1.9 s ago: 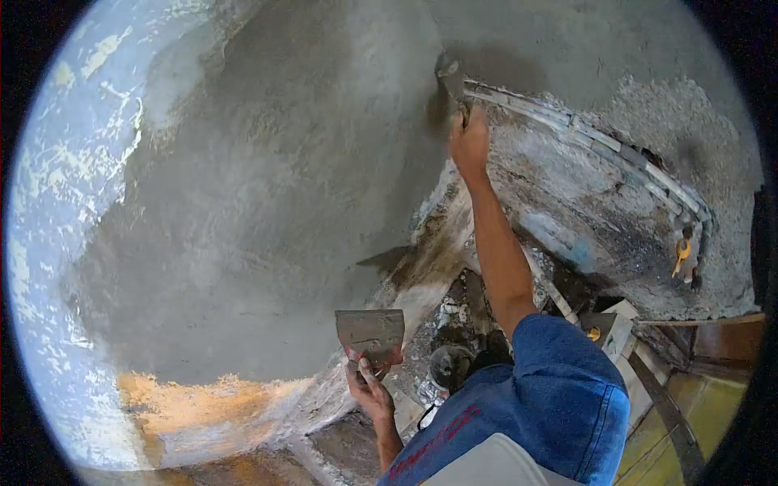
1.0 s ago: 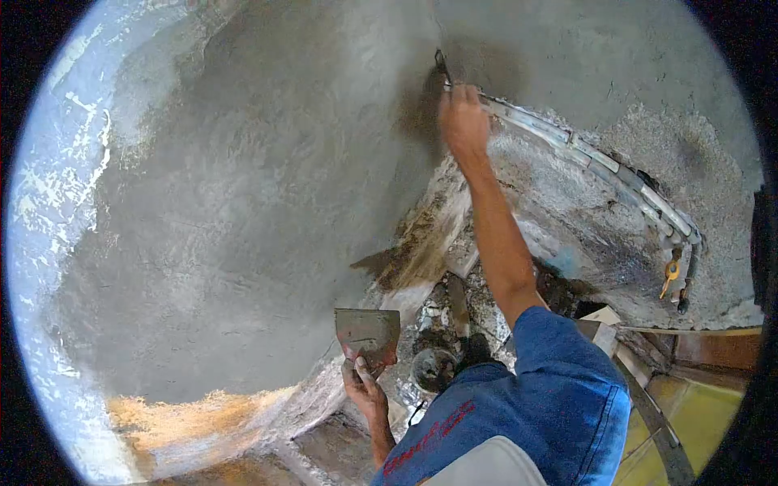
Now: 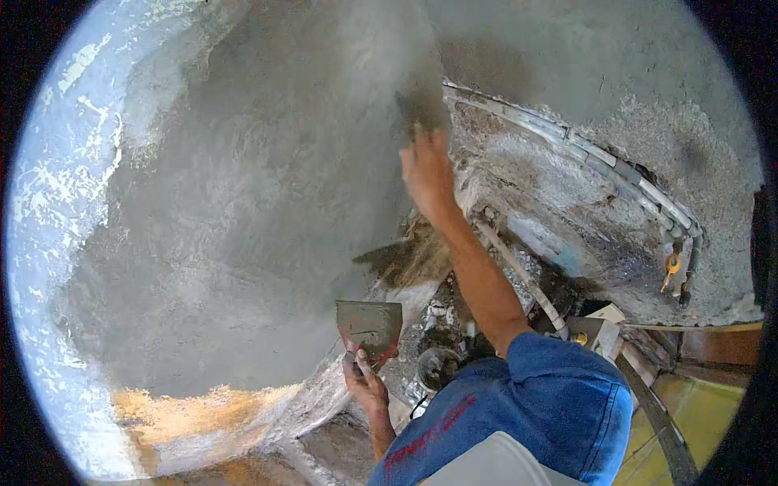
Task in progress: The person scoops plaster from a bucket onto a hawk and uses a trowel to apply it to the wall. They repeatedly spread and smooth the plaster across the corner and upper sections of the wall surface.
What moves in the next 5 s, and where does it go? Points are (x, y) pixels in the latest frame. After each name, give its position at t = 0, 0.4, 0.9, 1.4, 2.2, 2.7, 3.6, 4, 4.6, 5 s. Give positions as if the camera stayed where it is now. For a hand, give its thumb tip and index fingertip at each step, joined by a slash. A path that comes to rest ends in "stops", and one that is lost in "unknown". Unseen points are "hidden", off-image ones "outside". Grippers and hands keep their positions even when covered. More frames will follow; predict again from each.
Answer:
wide red plastic scraper: (368, 326) (369, 323) (368, 330) (367, 331) (373, 332) (377, 328) (381, 268) (393, 284) (427, 305) (425, 301)
small metal putty knife: (408, 115) (418, 107) (438, 69) (441, 87) (425, 103) (439, 88) (429, 266) (423, 257) (451, 69) (449, 70)
left hand: (360, 354)/(358, 346) (359, 352)/(360, 344) (360, 359)/(355, 350) (361, 361)/(357, 353) (364, 360)/(360, 351) (366, 357)/(366, 348) (375, 309)/(368, 298) (386, 318)/(380, 310) (418, 339)/(416, 326) (411, 335)/(412, 325)
right hand: (410, 143)/(426, 123) (423, 126)/(436, 110) (435, 91)/(448, 82) (446, 113)/(454, 104) (424, 131)/(436, 115) (444, 124)/(448, 100) (456, 278)/(457, 272) (465, 267)/(455, 266) (495, 82)/(467, 69) (486, 81)/(462, 66)

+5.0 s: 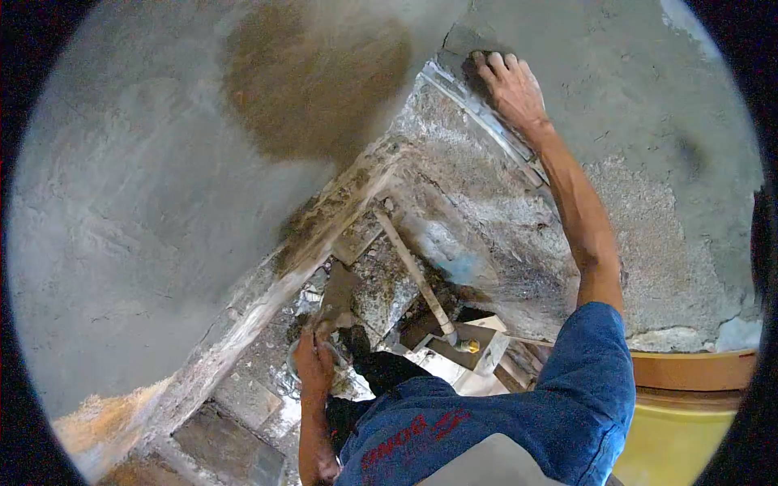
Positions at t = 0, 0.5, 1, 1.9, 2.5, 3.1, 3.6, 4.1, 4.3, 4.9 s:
wide red plastic scraper: (337, 295) (331, 290) (319, 307) (330, 293) (343, 290) (376, 276) (370, 298) (337, 299) (281, 271) (310, 267)
small metal putty knife: (463, 51) (475, 75) (465, 54) (458, 52) (447, 50) (422, 247) (413, 265) (372, 238) (417, 221) (360, 241)
left hand: (320, 335)/(318, 323) (312, 335)/(309, 318) (306, 342)/(300, 331) (314, 327)/(308, 316) (315, 317)/(308, 303) (322, 282)/(324, 262) (314, 302)/(314, 282) (285, 311)/(283, 285) (247, 317)/(245, 298) (302, 327)/(281, 308)
right hand: (494, 80)/(480, 55) (491, 99)/(498, 91) (475, 71)/(481, 72) (449, 68)/(453, 75) (451, 65)/(455, 65) (448, 260)/(437, 236) (448, 266)/(438, 253) (411, 254)/(403, 234) (447, 251)/(443, 230) (417, 270)/(412, 252)

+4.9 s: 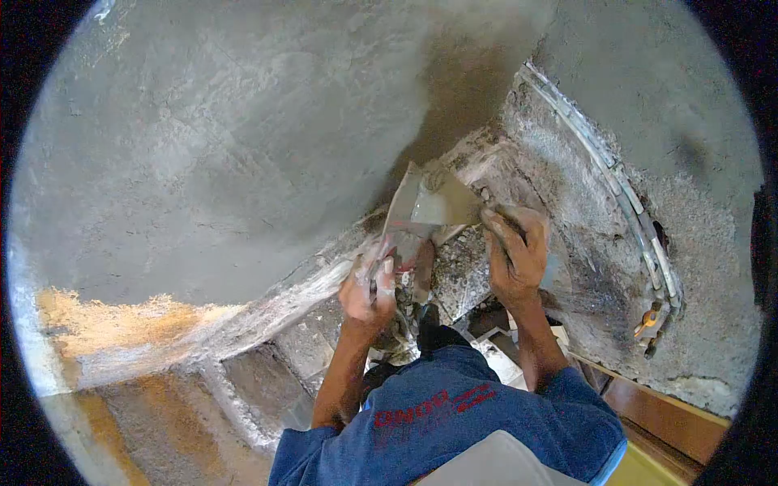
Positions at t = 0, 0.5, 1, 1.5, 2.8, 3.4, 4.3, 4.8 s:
wide red plastic scraper: (404, 216) (434, 226) (433, 255) (427, 253) (432, 259) (419, 260) (427, 257) (427, 254)
small metal putty knife: (447, 200) (539, 168) (551, 54) (555, 50) (544, 56) (521, 72) (552, 57) (539, 62)
left hand: (385, 265)/(372, 244) (412, 263)/(406, 250) (416, 286)/(413, 271) (407, 283)/(403, 271) (409, 284)/(407, 270) (397, 284)/(393, 273) (404, 280)/(404, 266) (406, 275)/(405, 261)
right hand: (491, 235)/(488, 215) (527, 186)/(534, 167) (567, 81)/(575, 78) (569, 65)/(581, 70) (541, 73)/(550, 76) (532, 94)/(538, 87) (552, 85)/(558, 82) (535, 77)/(543, 85)

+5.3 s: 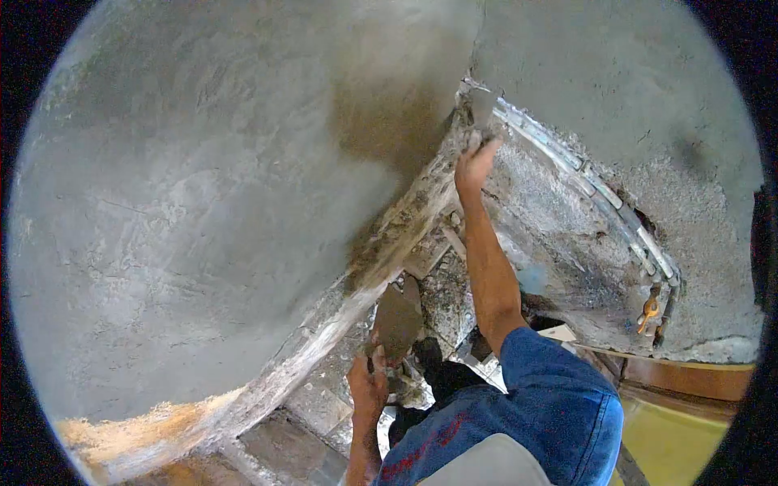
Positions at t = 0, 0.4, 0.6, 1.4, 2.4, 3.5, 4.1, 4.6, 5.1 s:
small metal putty knife: (480, 109) (483, 82) (495, 116) (492, 62) (541, 79) (523, 72) (469, 94) (465, 101) (447, 93)
right hand: (477, 132)/(490, 131) (477, 115)/(489, 115) (496, 142)/(506, 139) (514, 81)/(525, 75) (547, 102)/(556, 100) (534, 100)/(544, 97) (458, 122)/(467, 117) (448, 140)/(463, 122) (438, 128)/(446, 112)

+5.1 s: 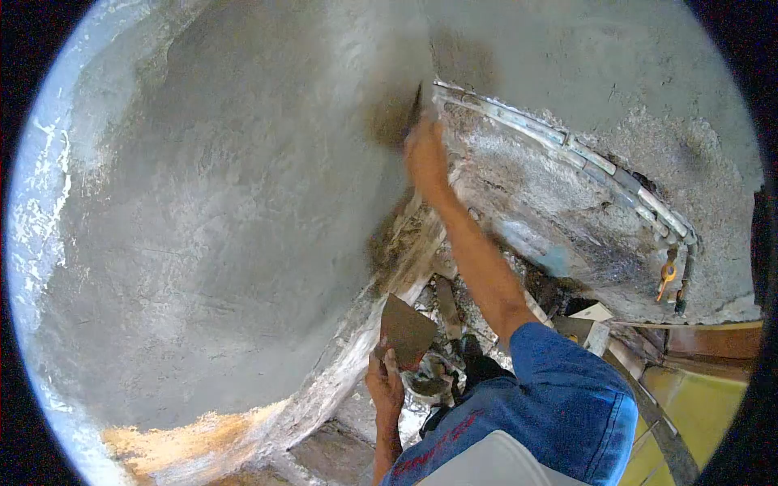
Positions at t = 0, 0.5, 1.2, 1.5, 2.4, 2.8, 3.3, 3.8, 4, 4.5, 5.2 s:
wide red plastic scraper: (406, 330) (403, 335) (411, 329) (412, 330) (407, 330) (406, 328) (401, 327) (400, 329) (398, 329) (391, 357) (384, 480)
small metal putty knife: (418, 102) (426, 57) (392, 99) (433, 39) (438, 65) (443, 73) (442, 70) (432, 89) (431, 110) (427, 291) (416, 468)
left hand: (389, 353)/(385, 341) (386, 358)/(381, 347) (395, 352)/(390, 341) (395, 354)/(392, 344) (393, 354)/(390, 344) (391, 351)/(387, 341) (388, 351)/(383, 341) (385, 351)/(381, 341) (381, 355)/(376, 344) (373, 375)/(370, 360) (347, 483)/(350, 461)
right hand: (417, 136)/(422, 119) (422, 90)/(431, 84) (408, 123)/(417, 114) (447, 53)/(458, 55) (458, 79)/(468, 80) (459, 94)/(465, 92) (459, 89)/(464, 87) (434, 126)/(441, 119) (431, 130)/(439, 121) (455, 293)/(455, 274) (441, 476)/(425, 472)

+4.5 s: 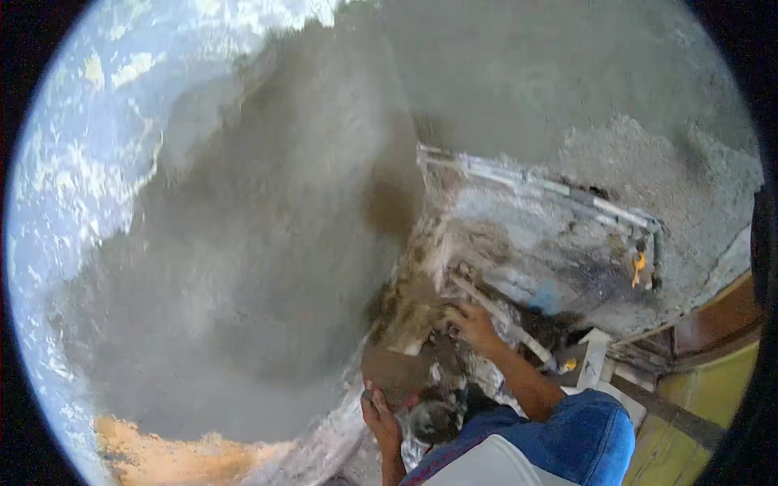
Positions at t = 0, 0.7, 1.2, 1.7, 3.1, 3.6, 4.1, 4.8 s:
wide red plastic scraper: (394, 374) outside outside outside outside outside outside outside
small metal putty knife: (422, 313) (425, 476) outside outside outside (112, 469) (108, 455) (104, 465)
left hand: (378, 390)/(374, 380) outside/(357, 477) outside outside outside outside outside outside
right hand: (445, 311)/(445, 298) (452, 482)/(434, 477) outside outside outside (131, 464)/(116, 469) (134, 462)/(116, 458) (129, 471)/(114, 467)

